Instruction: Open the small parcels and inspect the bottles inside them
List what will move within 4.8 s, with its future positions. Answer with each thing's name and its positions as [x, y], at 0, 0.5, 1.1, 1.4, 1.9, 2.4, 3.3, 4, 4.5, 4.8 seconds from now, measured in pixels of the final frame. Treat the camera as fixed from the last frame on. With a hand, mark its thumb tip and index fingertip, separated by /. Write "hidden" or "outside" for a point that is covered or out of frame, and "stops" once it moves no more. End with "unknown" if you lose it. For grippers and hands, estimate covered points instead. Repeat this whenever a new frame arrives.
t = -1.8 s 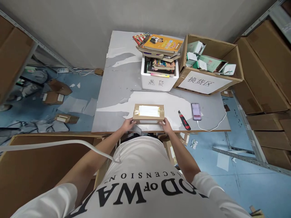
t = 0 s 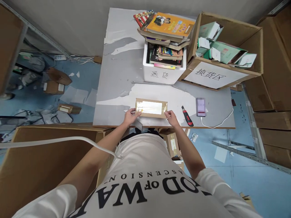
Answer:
red and black utility knife: [187, 116] [186, 114] [156, 109] [151, 107] [154, 109] [182, 111] [173, 115] [172, 112] [174, 119] [172, 125]
left hand: [141, 113]/[137, 109] [145, 118]/[150, 117] [144, 117]/[150, 115] [144, 117]/[150, 115] [144, 118]/[150, 116] [143, 117]/[150, 114] [153, 118]/[152, 101] stops
right hand: [165, 112]/[166, 114] [186, 119]/[188, 115] [157, 113]/[151, 106] [153, 110]/[143, 107] [156, 111]/[146, 108] [187, 115]/[172, 111] [175, 120]/[174, 111] [175, 117]/[174, 109] [177, 125]/[174, 116] [175, 131]/[173, 122]

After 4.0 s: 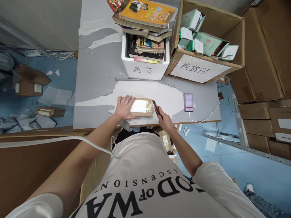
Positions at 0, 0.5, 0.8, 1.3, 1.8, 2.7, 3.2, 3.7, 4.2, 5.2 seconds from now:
small brown cardboard parcel: [137, 107] [137, 107] [136, 107] [135, 108] [136, 106] [136, 106] [137, 106] [138, 101] [133, 103] [134, 103]
red and black utility knife: [157, 110] [159, 117] [157, 124] [158, 122] [157, 106] [148, 92] [148, 124] [159, 106] [157, 100] [158, 112]
left hand: [137, 117]/[135, 99] [137, 116]/[135, 98] [137, 117]/[135, 97] [120, 98]/[119, 92] [118, 108]/[120, 105] [129, 123]/[127, 121] [132, 91]/[131, 86] [122, 99]/[121, 99] [120, 107]/[114, 100] [137, 113]/[135, 95]
right hand: [160, 116]/[159, 107] [162, 123]/[159, 114] [160, 130]/[158, 121] [158, 120]/[159, 119] [158, 104]/[159, 103] [149, 92]/[151, 91] [148, 124]/[150, 121] [159, 105]/[160, 104] [156, 101]/[157, 99] [159, 116]/[158, 107]

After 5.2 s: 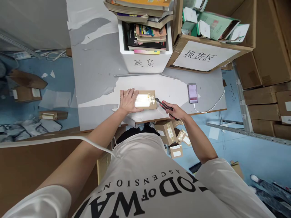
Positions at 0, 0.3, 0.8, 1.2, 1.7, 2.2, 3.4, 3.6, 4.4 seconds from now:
red and black utility knife: [165, 106] [167, 114] [175, 104] [171, 102] [172, 106] stops
left hand: [143, 109]/[138, 91] [143, 110]/[138, 91] [141, 105]/[139, 94] [139, 112]/[142, 105] [139, 112]/[141, 106] [139, 114]/[142, 107] [124, 110]/[124, 99] [123, 109]/[125, 100] [134, 108]/[134, 106]
right hand: [166, 111]/[163, 101] [166, 117]/[163, 108] [176, 109]/[177, 102] [170, 105]/[172, 97] [148, 97]/[144, 92] [145, 86]/[147, 89] [148, 108]/[147, 107] [150, 111]/[147, 109] [143, 104]/[143, 104]

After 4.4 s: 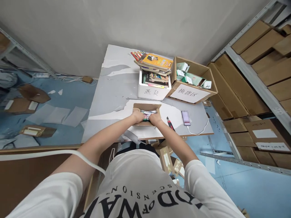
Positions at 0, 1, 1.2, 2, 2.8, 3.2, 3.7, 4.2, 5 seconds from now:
small brown cardboard parcel: [146, 114] [146, 118] [147, 119] [147, 120] [149, 122] [149, 122] [149, 120] stops
crumpled white packing paper: [147, 113] [141, 116] [141, 118] [143, 120] [145, 121] [145, 121] [166, 116] [158, 127] [119, 110]
left hand: [143, 121]/[142, 120] [140, 123]/[133, 111] [140, 124]/[133, 112] [141, 125]/[134, 113] [143, 127]/[135, 116] [143, 127]/[135, 116] [144, 125]/[136, 113] [150, 130]/[146, 113] [127, 116]/[122, 111]
right hand: [150, 119]/[149, 119] [145, 121]/[141, 112] [145, 124]/[142, 116] [144, 125]/[142, 119] [146, 127]/[143, 119] [150, 125]/[146, 122] [167, 118]/[168, 115] [162, 127]/[162, 125] [161, 125]/[163, 117]

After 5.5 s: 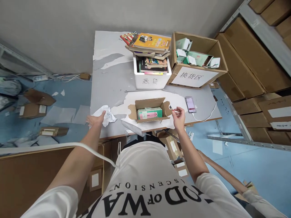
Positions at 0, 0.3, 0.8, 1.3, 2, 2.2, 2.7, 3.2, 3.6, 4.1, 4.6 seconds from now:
small brown cardboard parcel: [150, 110] [149, 110] [148, 113] [151, 116] [148, 115] [144, 113] [134, 95] [131, 94] stops
green and white product box: [150, 113] [146, 113] [151, 112] [152, 113] [149, 113] [156, 108] [186, 99] [160, 110] [157, 115] stops
left hand: [116, 112]/[110, 106] [141, 124]/[140, 116] [141, 124]/[144, 123] [141, 126]/[144, 124] [137, 122]/[141, 124] [134, 123]/[138, 124] [124, 105]/[128, 107] [136, 109]/[130, 101] [157, 117]/[157, 109] [158, 115]/[156, 107] [153, 114]/[153, 107]
right hand: [173, 112]/[176, 107] [146, 113]/[140, 110] [141, 118]/[135, 114] [143, 121]/[139, 115] [149, 119]/[147, 111] [154, 113]/[158, 104] [189, 102]/[201, 94] [159, 113]/[162, 106] [157, 120]/[157, 113] [162, 124]/[159, 121] [164, 112]/[159, 108]

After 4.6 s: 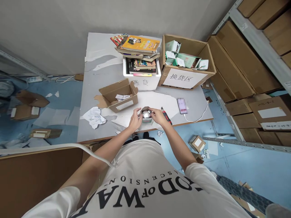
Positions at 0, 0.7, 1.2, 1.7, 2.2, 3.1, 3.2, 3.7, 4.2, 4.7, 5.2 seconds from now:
green and white product box: [146, 116] [145, 117] [146, 116] [147, 114] [143, 113] hidden hidden hidden [139, 113] stops
pale blue bottle: [146, 114] [145, 115] [147, 115] [148, 111] [150, 98] [148, 100] [148, 100] [146, 101] [148, 101] stops
left hand: [141, 116]/[141, 109] [148, 122]/[144, 109] [148, 122]/[147, 107] [149, 120]/[146, 103] [146, 120]/[141, 102] [149, 119]/[141, 110] [148, 119]/[141, 111] [142, 116]/[144, 111] [149, 120]/[141, 113] [151, 123]/[141, 115] [150, 123]/[141, 116]
right hand: [152, 114]/[147, 110] [147, 118]/[142, 114] [148, 120]/[144, 114] [153, 114]/[150, 111] [156, 94]/[154, 85] [159, 82]/[155, 82] [162, 80]/[155, 81] [155, 85]/[155, 82] [155, 86]/[156, 83] [157, 88]/[156, 83] [158, 89]/[157, 84]

